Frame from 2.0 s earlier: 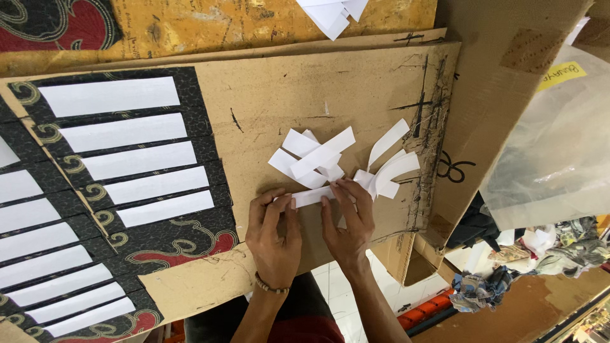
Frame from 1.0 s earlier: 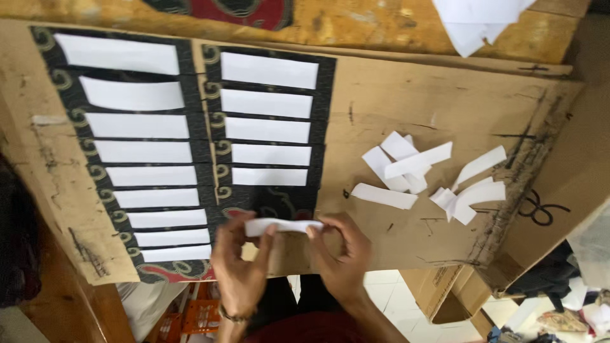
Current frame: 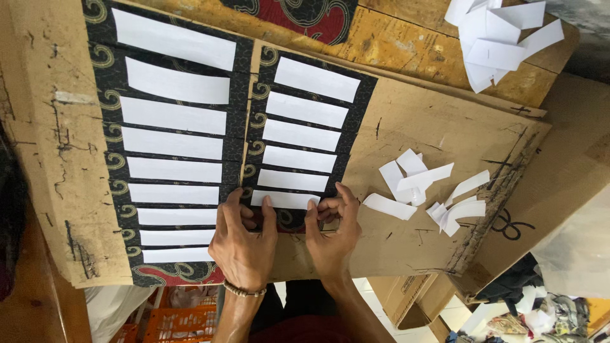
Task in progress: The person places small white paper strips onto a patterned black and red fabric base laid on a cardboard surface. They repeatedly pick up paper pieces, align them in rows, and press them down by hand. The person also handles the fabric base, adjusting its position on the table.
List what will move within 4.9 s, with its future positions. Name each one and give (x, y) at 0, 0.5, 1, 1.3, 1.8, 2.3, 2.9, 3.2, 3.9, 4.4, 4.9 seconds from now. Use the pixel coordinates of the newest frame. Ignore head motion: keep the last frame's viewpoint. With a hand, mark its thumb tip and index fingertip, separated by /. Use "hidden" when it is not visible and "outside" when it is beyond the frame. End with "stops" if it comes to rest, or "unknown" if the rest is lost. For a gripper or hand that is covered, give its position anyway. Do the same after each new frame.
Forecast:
white paper strip: hidden hidden hidden hidden hidden hidden hidden hidden (394, 214) (403, 236) (405, 238)
black and red fabric piece: (295, 17) (295, 17) outside outside (297, 213) (289, 259) (275, 236) (279, 244) stops
left hand: (265, 200)/(240, 191) (253, 200)/(218, 191) (209, 181)/(171, 174) (215, 173)/(179, 159) (287, 227)/(298, 207) (260, 257)/(259, 244) (240, 238)/(223, 225) (242, 236)/(222, 223) (362, 242)/(359, 228) (395, 231)/(401, 221) (393, 229)/(393, 228)
right hand: (311, 205)/(337, 183) (343, 149)/(355, 133) outside outside (304, 227)/(313, 213) (308, 258)/(312, 251) (311, 231)/(324, 211) (354, 231)/(369, 216) (393, 224)/(405, 215) (397, 238)/(400, 232) (398, 246)/(419, 230)

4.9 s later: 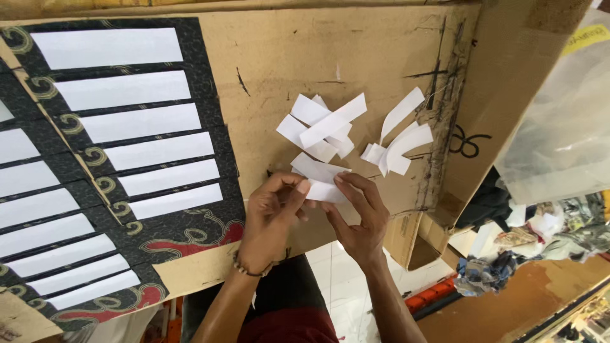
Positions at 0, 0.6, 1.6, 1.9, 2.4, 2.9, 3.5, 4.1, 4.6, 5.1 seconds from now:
white paper strip: (324, 191) (353, 188) (194, 227) (193, 221) (185, 226) (191, 226) stops
black and red fabric piece: hidden hidden hidden hidden hidden outside outside (191, 323) (202, 254) (205, 258)
left hand: (306, 186)/(309, 185) (313, 169)/(306, 164) (139, 247)/(119, 237) (140, 241)/(120, 237) (139, 246)/(115, 244) (41, 254)/(21, 256) outside outside/(173, 318) (163, 281)/(140, 269) (169, 273)/(122, 271)
right hand: (324, 201)/(337, 177) (347, 198)/(365, 181) (211, 226)/(221, 203) (209, 220)/(220, 200) (202, 222)/(215, 201) outside outside (205, 324)/(173, 301) (237, 260)/(238, 232) (298, 220)/(312, 198)

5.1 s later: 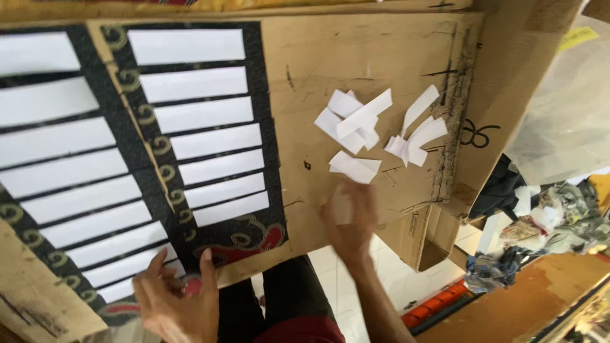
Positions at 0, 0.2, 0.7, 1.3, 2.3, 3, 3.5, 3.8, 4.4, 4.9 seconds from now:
white paper strip: (355, 167) (352, 170) (355, 180) (242, 276) (226, 226) (226, 233) stops
black and red fabric piece: outside outside outside hidden hidden outside outside (199, 94) (247, 314) (243, 275)
left hand: (205, 258)/(165, 255) (204, 256)/(168, 256) (259, 243)/(229, 229) (227, 277)/(216, 271) (190, 241)/(171, 239) (93, 218)/(59, 209) (49, 232)/(18, 227) (126, 259)/(66, 215) (218, 314)/(217, 307) (199, 301)/(198, 299)
right hand: (322, 202)/(335, 179) (348, 183)/(368, 162) (350, 190)/(366, 181) (257, 272)/(255, 258) (250, 222)/(261, 203) outside outside (208, 148)/(192, 132) (255, 307)/(256, 298) (269, 271)/(260, 260)

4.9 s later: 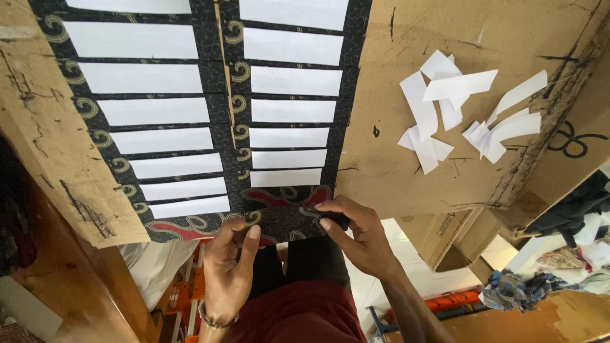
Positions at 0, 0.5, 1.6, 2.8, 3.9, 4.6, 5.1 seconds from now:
white paper strip: hidden hidden (439, 154) (284, 218) (292, 192) stops
black and red fabric piece: (289, 223) (290, 225) (291, 210) stops
bunch of white paper strips: (440, 91) (440, 91) (440, 91) (440, 91) (440, 91) (446, 116) (434, 107)
bunch of curved white paper strips: (501, 134) (501, 134) (501, 134) (501, 134) (501, 134) (515, 128) (503, 129)
left hand: (254, 232)/(252, 230) (251, 231)/(256, 236) (244, 208)/(224, 211) (260, 223)/(258, 217) (330, 184)/(321, 163) (449, 108)/(458, 92) (431, 104)/(454, 78)
right hand: (324, 224)/(318, 211) (329, 226)/(327, 221) (414, 176)/(443, 162) (306, 233)/(308, 223) (412, 176)/(428, 149) (486, 155)/(491, 146) (477, 146)/(487, 124)

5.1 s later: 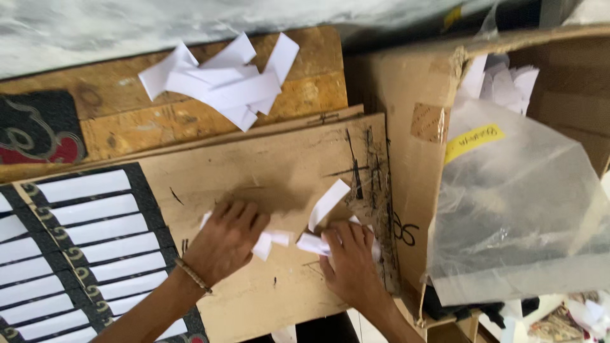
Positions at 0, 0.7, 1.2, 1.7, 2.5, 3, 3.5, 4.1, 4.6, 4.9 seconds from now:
white paper strip: hidden hidden hidden hidden hidden hidden hidden hidden (171, 79) (188, 143)
black and red fabric piece: (40, 129) (40, 129) (40, 129) (40, 129) (29, 126) outside (160, 199) (174, 185) stops
bunch of curved white paper strips: (329, 242) (225, 73) hidden hidden hidden hidden hidden hidden hidden hidden
curved white paper strip: (328, 201) (328, 201) (329, 212) (292, 200) hidden hidden hidden hidden hidden hidden
left hand: (249, 238)/(258, 216) (177, 171)/(140, 159) (197, 172)/(182, 157) outside outside outside (96, 227)/(86, 232) (132, 192)/(91, 174) (131, 196)/(93, 185) (152, 206)/(102, 173)
right hand: (324, 255)/(324, 235) (250, 119)/(228, 67) (331, 224)/(327, 206) (294, 206)/(291, 197) (93, 218)/(87, 199) (99, 201)/(80, 195) (203, 196)/(213, 182) (218, 188)/(224, 173) (173, 135)/(167, 97) (198, 153)/(190, 141)

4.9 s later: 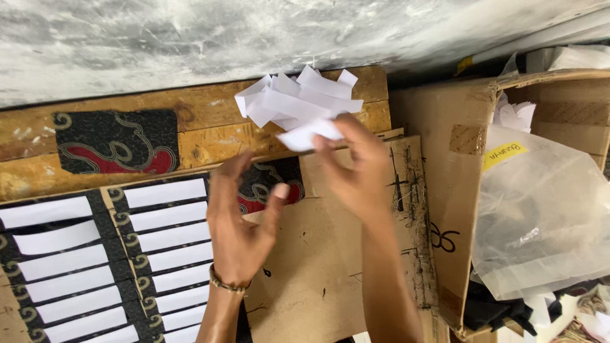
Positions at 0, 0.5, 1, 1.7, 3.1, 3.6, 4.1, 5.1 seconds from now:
white paper strip: (310, 135) (280, 201) (261, 198) (254, 171) stops
stack of black and red fabric pieces: (116, 142) (116, 142) (116, 142) (116, 142) (145, 133) (165, 121) (174, 111) (114, 137)
left hand: (280, 185)/(247, 156) (253, 211)/(256, 202) (230, 209)/(240, 209) (228, 179)/(221, 181) (124, 143)/(93, 113) (134, 145)/(117, 126) (148, 120)/(145, 119) (178, 157)/(186, 169)
right hand: (315, 144)/(313, 133) (302, 206)/(299, 200) (284, 198)/(280, 195) (276, 169)/(284, 159) (302, 183)/(307, 175) (305, 187)/(308, 181) (302, 194)/(304, 187) (279, 188)/(201, 189)

